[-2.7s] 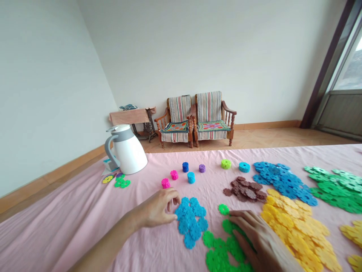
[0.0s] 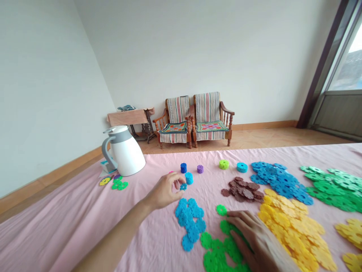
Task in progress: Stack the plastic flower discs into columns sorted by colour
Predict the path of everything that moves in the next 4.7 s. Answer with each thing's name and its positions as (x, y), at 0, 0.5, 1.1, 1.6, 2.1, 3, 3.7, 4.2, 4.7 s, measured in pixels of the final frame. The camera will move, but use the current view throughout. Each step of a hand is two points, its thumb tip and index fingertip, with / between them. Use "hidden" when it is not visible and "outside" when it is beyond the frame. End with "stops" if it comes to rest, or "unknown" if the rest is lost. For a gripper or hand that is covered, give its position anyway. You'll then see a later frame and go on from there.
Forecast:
light blue flower disc: (183, 187) (188, 174) stops
left hand: (181, 192)/(186, 186) (187, 179)/(189, 174) (194, 180)/(188, 177) (192, 179)/(187, 178) (192, 182)/(189, 174) (178, 185)/(184, 185) (182, 188)/(187, 183) (182, 189)/(187, 183) (162, 181)/(161, 175)
right hand: (232, 231)/(224, 223) (232, 231)/(223, 222) (232, 230)/(223, 222) (232, 231)/(223, 223) (233, 230)/(223, 222) (195, 182)/(196, 178) (185, 181)/(185, 175) (184, 181)/(186, 177) (220, 204)/(215, 198)

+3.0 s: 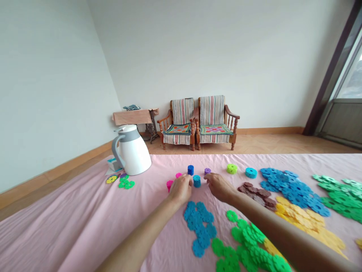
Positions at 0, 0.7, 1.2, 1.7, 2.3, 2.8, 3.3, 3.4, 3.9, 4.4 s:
left hand: (185, 187)/(192, 187) (190, 190)/(195, 185) (190, 191)/(195, 185) (170, 182)/(169, 176) (174, 190)/(175, 181) (173, 189)/(176, 183) (173, 180)/(179, 176) (182, 185)/(191, 184) (193, 190)/(203, 190) (188, 202)/(197, 199)
right hand: (203, 184)/(203, 180) (193, 183)/(193, 176) (192, 183)/(194, 179) (232, 208)/(226, 203) (249, 235)/(241, 221) (252, 236)/(244, 221) (252, 234)/(246, 219) (252, 233)/(246, 219) (254, 233)/(246, 221) (252, 231)/(243, 221)

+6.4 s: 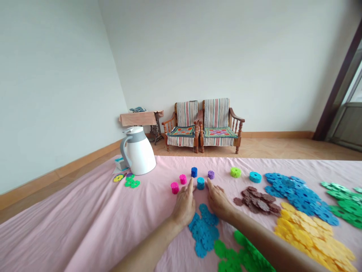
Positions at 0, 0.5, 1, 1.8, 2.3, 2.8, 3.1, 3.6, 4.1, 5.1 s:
light blue flower disc: hidden hidden (188, 208) (191, 197) (192, 198) hidden hidden hidden hidden hidden
light blue flower disc: hidden hidden hidden (193, 216) (192, 213) (190, 196) (190, 197) (190, 197) hidden hidden
light blue flower disc: hidden hidden hidden hidden hidden hidden hidden (204, 219) (189, 196) hidden
left hand: (189, 200)/(194, 178) (190, 200)/(196, 179) (187, 200)/(195, 196) (189, 212)/(195, 206) (190, 219)/(195, 212) (188, 202)/(193, 196) (195, 202)/(198, 196) (210, 225)/(215, 222) (187, 199)/(192, 196) (198, 214)/(205, 211)
right hand: (204, 195)/(202, 184) (202, 196)/(200, 184) (227, 209)/(217, 197) (256, 238)/(245, 223) (258, 238)/(247, 222) (261, 241)/(246, 225) (260, 239)/(247, 224) stops

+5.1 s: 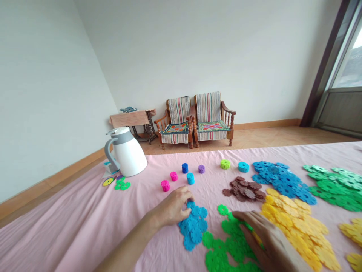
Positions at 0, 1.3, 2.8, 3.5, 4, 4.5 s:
light blue flower disc: (191, 205) (179, 194) hidden hidden hidden hidden
light blue flower disc: (196, 211) (196, 211) (179, 193) (180, 193) (180, 193) hidden
light blue flower disc: (203, 212) (203, 212) (203, 212) (203, 212) (203, 213) (180, 192)
left hand: (188, 210)/(195, 206) (176, 199)/(179, 195) (178, 197)/(182, 194) (207, 222)/(205, 216) (200, 212)/(204, 211) (178, 189)/(179, 191)

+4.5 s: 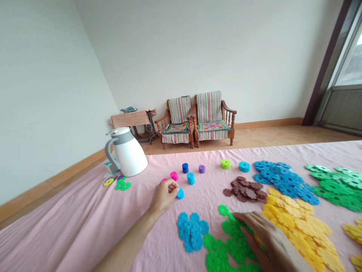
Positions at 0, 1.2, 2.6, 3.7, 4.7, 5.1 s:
light blue flower disc: hidden hidden hidden (190, 210) (179, 193) (179, 193)
left hand: (178, 189)/(179, 191) (166, 206)/(174, 204) (166, 188)/(168, 180) (158, 223)/(159, 227) (157, 226)/(160, 229) (171, 241)/(181, 228)
right hand: (243, 228)/(233, 217) (214, 225)/(203, 220) (216, 222)/(208, 219) (195, 208)/(193, 211) (190, 194)/(193, 201) (229, 234)/(237, 246)

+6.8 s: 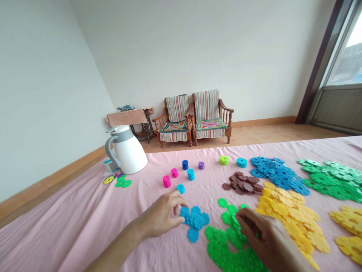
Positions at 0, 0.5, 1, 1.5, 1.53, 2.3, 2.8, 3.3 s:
light blue flower disc: (187, 218) (184, 216) (177, 196) (180, 186) (180, 186) (181, 186) (181, 186) hidden
light blue flower disc: (185, 212) (185, 212) (185, 212) (185, 212) (185, 212) (185, 212) (184, 207) (179, 185)
left hand: (180, 219)/(190, 212) (180, 223)/(188, 218) (174, 202)/(179, 196) (178, 189)/(181, 187) (178, 189)/(181, 187) (183, 217)/(190, 212) (180, 213)/(185, 207) (178, 188)/(181, 186)

